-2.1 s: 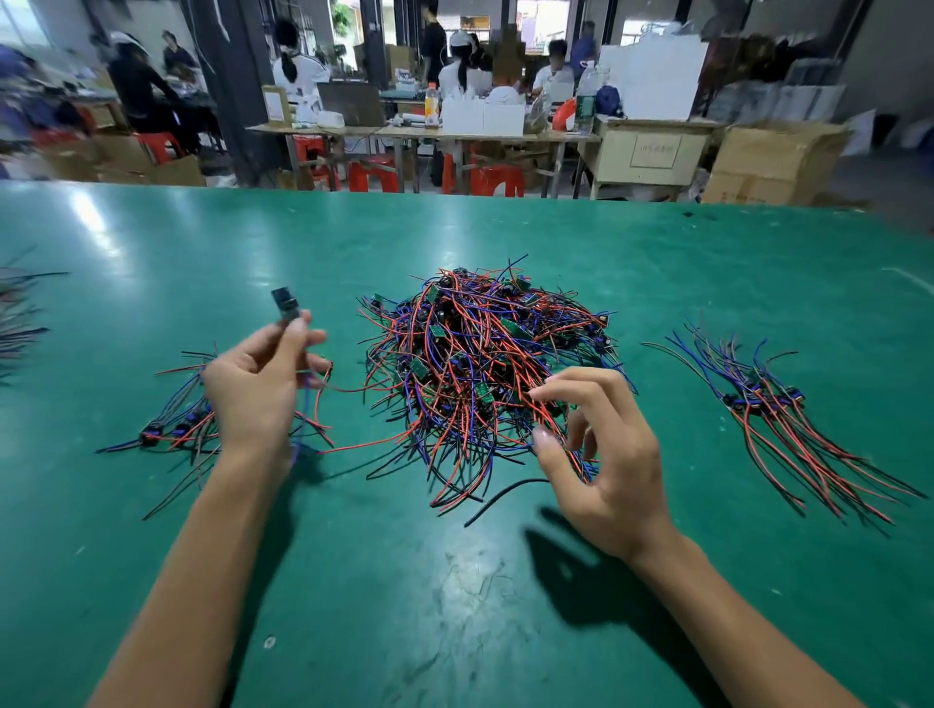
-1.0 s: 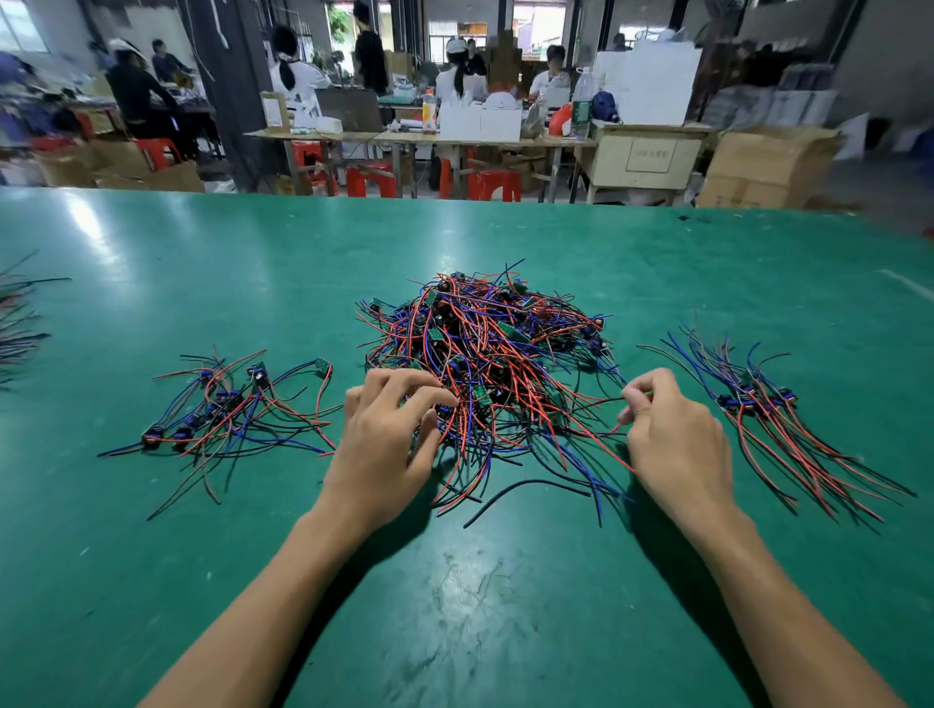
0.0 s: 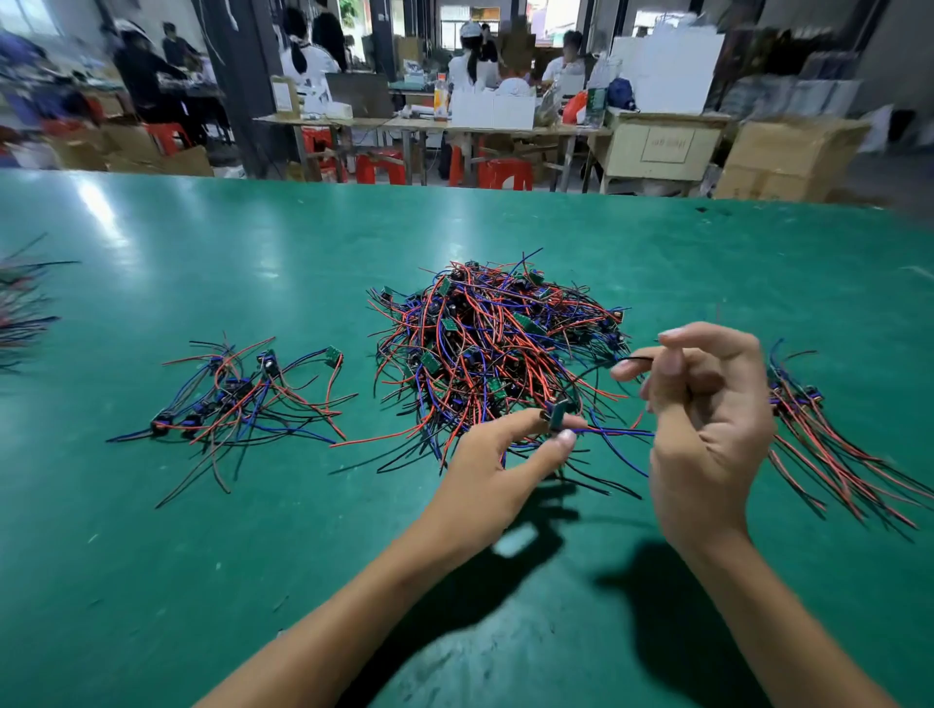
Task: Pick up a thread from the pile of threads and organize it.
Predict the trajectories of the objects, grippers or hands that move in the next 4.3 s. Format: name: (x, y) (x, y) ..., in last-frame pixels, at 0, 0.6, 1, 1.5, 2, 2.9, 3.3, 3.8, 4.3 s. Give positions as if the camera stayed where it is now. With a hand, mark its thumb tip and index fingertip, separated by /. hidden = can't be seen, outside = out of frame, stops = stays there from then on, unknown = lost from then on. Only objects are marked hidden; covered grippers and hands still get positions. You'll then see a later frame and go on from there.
wired circuit module with colored leads: (559, 415) (492, 367) (466, 365) (216, 367) hidden hidden hidden hidden hidden
wired circuit module with colored leads: hidden hidden hidden hidden (586, 433) (532, 419) (519, 434) (475, 407) (500, 416)
left hand: (563, 435)/(576, 420) (467, 367)/(494, 380) (471, 373)/(506, 391) (276, 381)/(237, 391) (294, 384)/(222, 395) (551, 446)/(542, 390) (525, 430)/(532, 425) (478, 399)/(478, 388) (510, 418)/(516, 425)
right hand: (670, 346)/(675, 340) (611, 368)/(621, 355) (505, 447)/(511, 417) (586, 405)/(589, 375) (605, 424)/(604, 438) (541, 412)/(541, 395) (528, 437)/(521, 413) (572, 403)/(562, 407) (518, 429)/(544, 427)

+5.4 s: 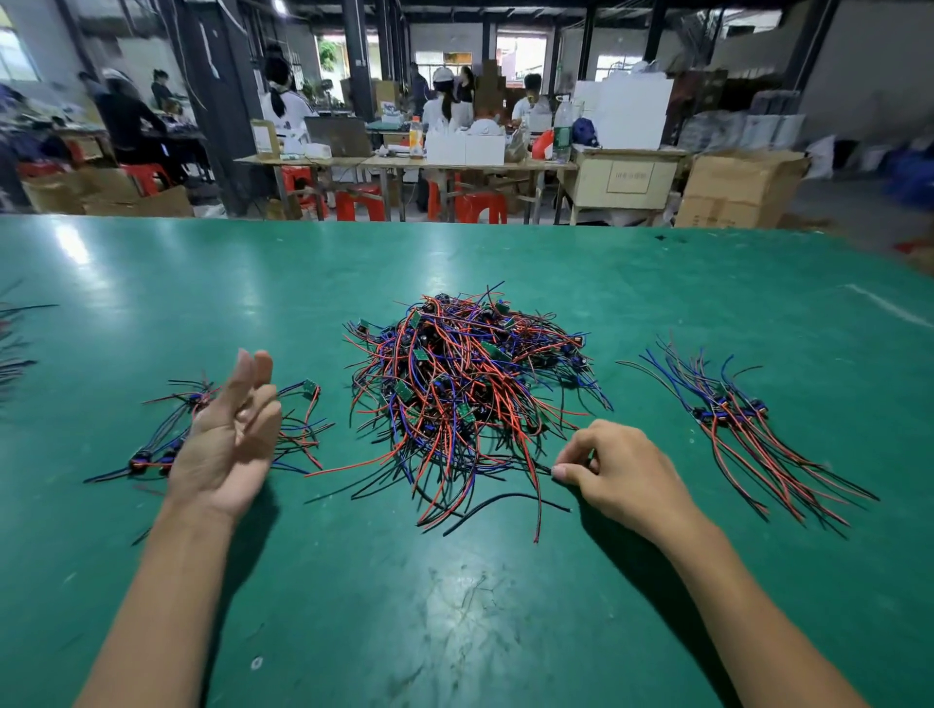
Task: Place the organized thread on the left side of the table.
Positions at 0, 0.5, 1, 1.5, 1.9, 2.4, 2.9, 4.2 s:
wired circuit module with colored leads: (190, 474) (199, 496) stops
loose black wire: (543, 466) (592, 396) (581, 444) (577, 481) (634, 392) (497, 469) (494, 485) hidden
loose black wire: (505, 495) (505, 495) (505, 495) (508, 496) (476, 450) (487, 460) (488, 479) hidden
left hand: (238, 357)/(256, 358) (322, 358)/(338, 343) (508, 501)/(507, 502) (504, 494)/(484, 499) (455, 436)/(468, 449) (493, 459)/(496, 441) (501, 475)/(506, 484) (405, 440)/(423, 419)
right hand: (548, 465)/(561, 468) (649, 399)/(638, 398) (611, 439)/(595, 436) (575, 472)/(591, 468) (627, 404)/(635, 421) (489, 451)/(481, 469) (482, 474)/(468, 495) (536, 459)/(539, 460)

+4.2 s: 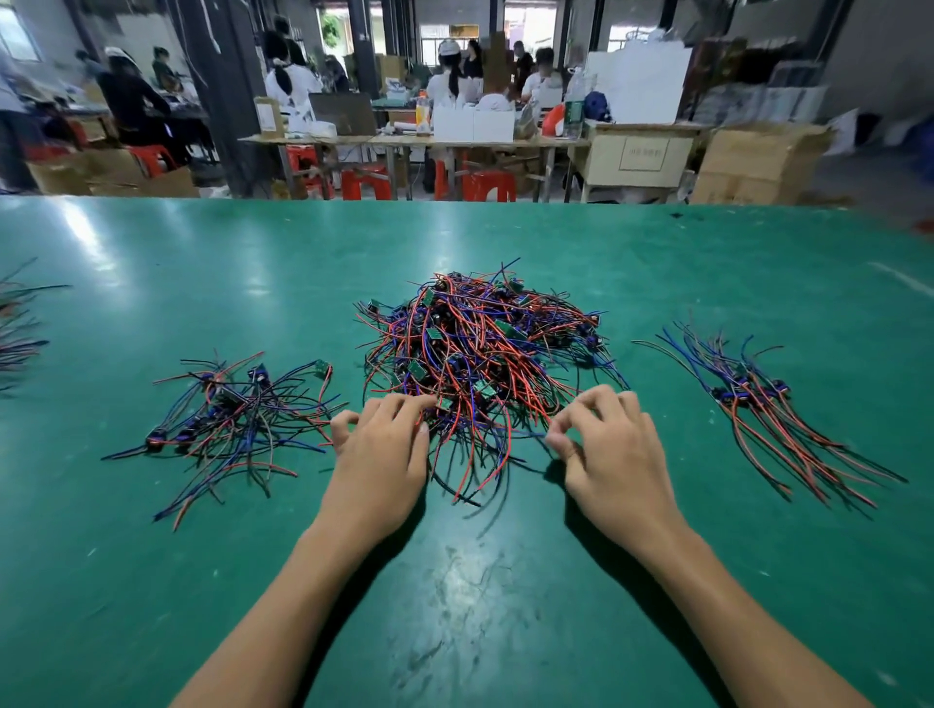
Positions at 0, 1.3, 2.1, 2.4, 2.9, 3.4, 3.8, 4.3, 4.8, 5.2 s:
wired circuit module with colored leads: hidden (510, 417) (542, 421) (558, 418) (530, 485) (525, 495) (525, 488) (509, 493) (515, 494) (523, 523)
left hand: (420, 419)/(437, 398) (485, 429)/(493, 429) (503, 436)/(498, 427) (503, 437)/(508, 440) (529, 471)/(535, 459) (525, 452)/(548, 471) (528, 455)/(546, 465) (519, 452)/(537, 457) (531, 457)/(543, 473) (552, 486)/(553, 504)
right hand: (554, 439)/(556, 439) (661, 372)/(648, 385) (563, 393)/(541, 401) (575, 385)/(554, 390) (525, 433)/(510, 436) (527, 433)/(526, 449) (530, 430)/(530, 437) (519, 428)/(511, 444) (534, 431)/(505, 445) (596, 405)/(574, 408)

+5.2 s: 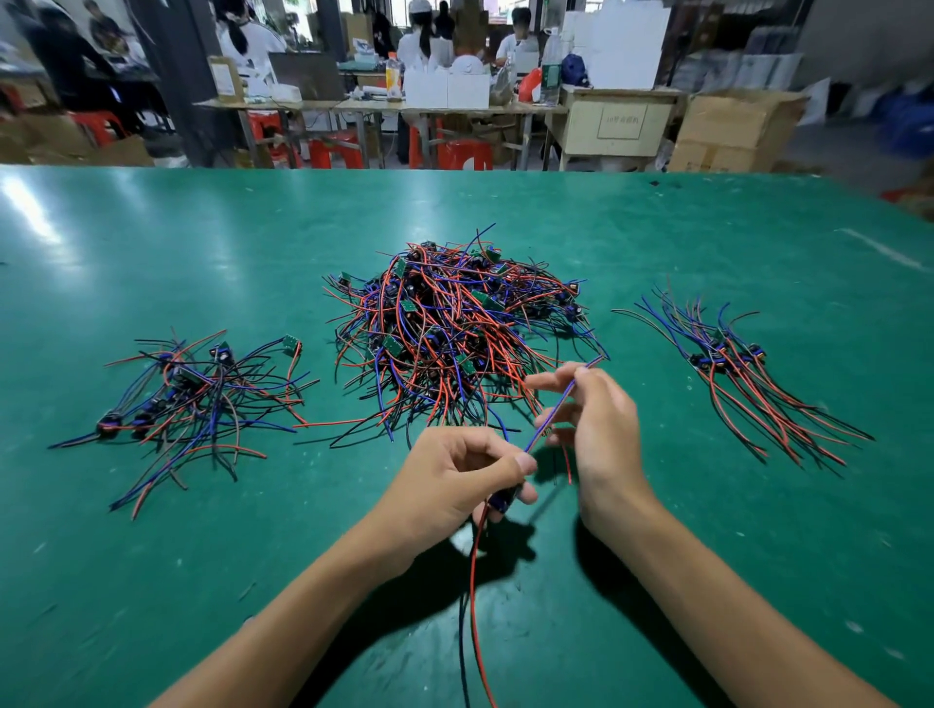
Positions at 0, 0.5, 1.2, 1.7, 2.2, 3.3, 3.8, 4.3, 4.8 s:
wired circuit module with colored leads: (502, 496) (481, 493) (476, 401) (467, 382) (500, 384) (495, 462) (483, 476) (502, 516) (498, 515)
left hand: (531, 458)/(532, 476) (521, 462)/(522, 475) (455, 387)/(458, 374) (441, 376)/(432, 361) (469, 390)/(464, 381) (503, 431)/(518, 443) (498, 440)/(507, 454) (527, 482)/(518, 497) (530, 483)/(524, 493)
right hand: (575, 375)/(553, 378) (578, 372)/(580, 380) (457, 430)/(474, 406) (491, 387)/(473, 402) (534, 372)/(523, 370) (507, 396)/(496, 394) (494, 414)/(469, 428) (537, 387)/(511, 393) (565, 359)/(539, 373)

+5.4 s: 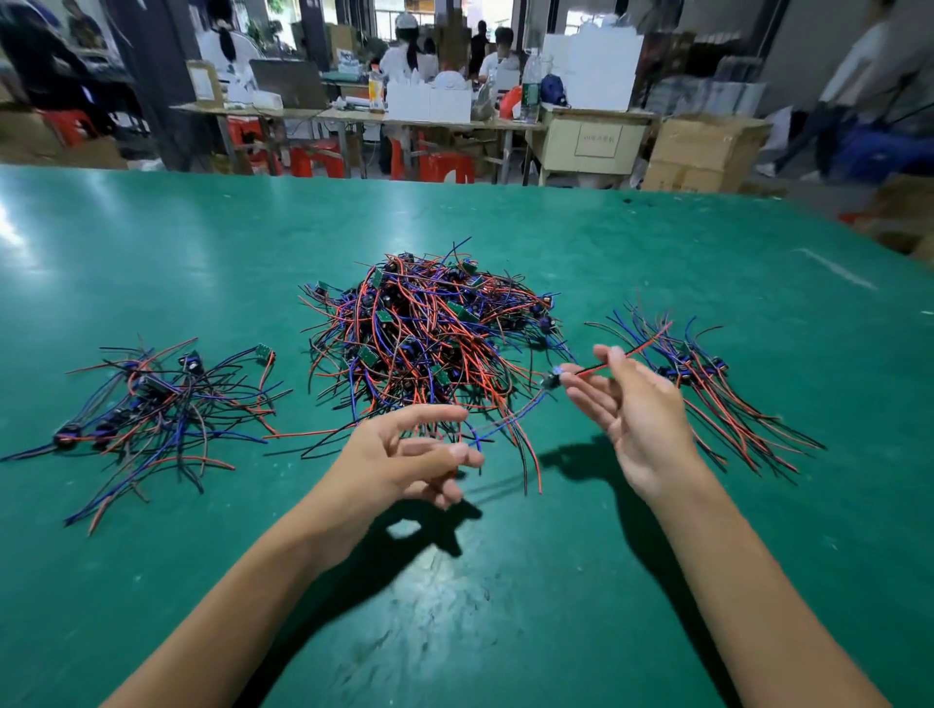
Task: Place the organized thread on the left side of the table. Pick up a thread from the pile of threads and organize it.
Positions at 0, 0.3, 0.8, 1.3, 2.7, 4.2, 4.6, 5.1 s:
wired circuit module with colored leads: (553, 381) (689, 304) (704, 360) stops
wired circuit module with colored leads: hidden hidden hidden (489, 400) (467, 397) (447, 481) (458, 499) (472, 528)
left hand: (465, 453)/(467, 419) (440, 416)/(458, 403) (404, 394)/(419, 391) (415, 411)/(423, 408) (468, 426)/(480, 426) (466, 449)/(483, 454) (479, 466)/(491, 481) (504, 501)/(510, 512)
right hand: (613, 347)/(595, 352) (730, 348)/(713, 331) (594, 361)/(587, 363) (510, 408)/(520, 434) (501, 376)/(468, 396) (467, 423)/(438, 433) (479, 420)/(450, 438) (523, 396)/(517, 396)

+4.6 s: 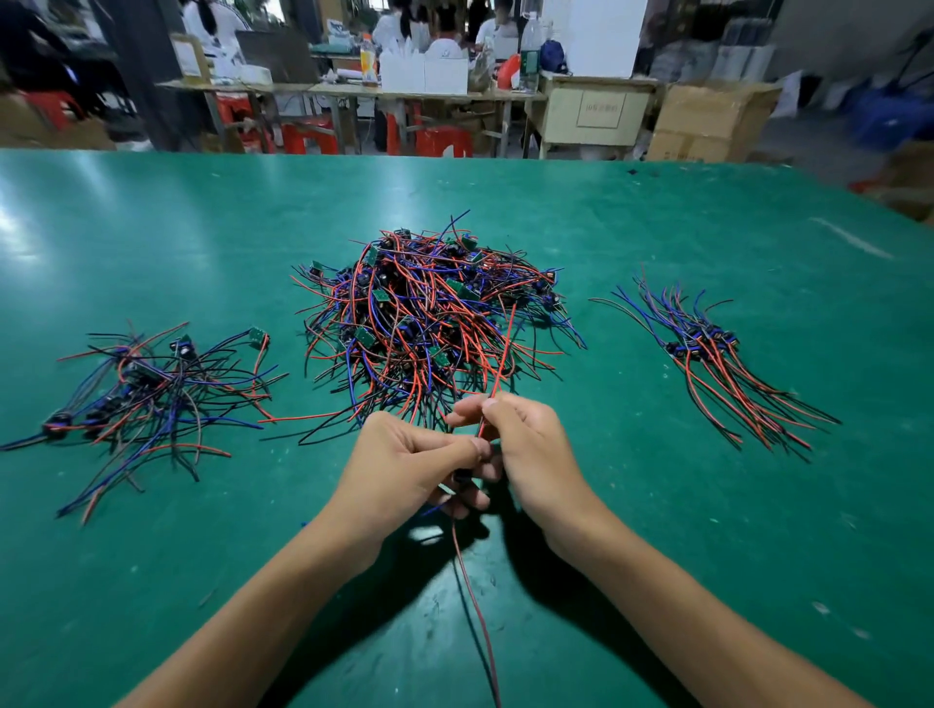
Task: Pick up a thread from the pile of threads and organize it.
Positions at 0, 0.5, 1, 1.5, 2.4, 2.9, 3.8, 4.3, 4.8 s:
wired circuit module with colored leads: (460, 483) (475, 512) (433, 387) (425, 378) (492, 424) (489, 455) (482, 451) (494, 442) (493, 466)
left hand: (481, 448)/(494, 464) (508, 484)/(515, 496) (412, 363)/(443, 359) (410, 372)/(425, 372) (447, 415)/(455, 377) (491, 438)/(496, 430) (475, 411)/(500, 425) (497, 453)/(503, 422) (489, 431)/(508, 440)
right hand: (481, 401)/(450, 420) (526, 375)/(520, 376) (444, 434)/(444, 420) (476, 375)/(436, 390) (514, 364)/(499, 347) (491, 381)/(475, 379) (487, 371)/(481, 404) (502, 369)/(490, 374) (492, 380)/(466, 384)

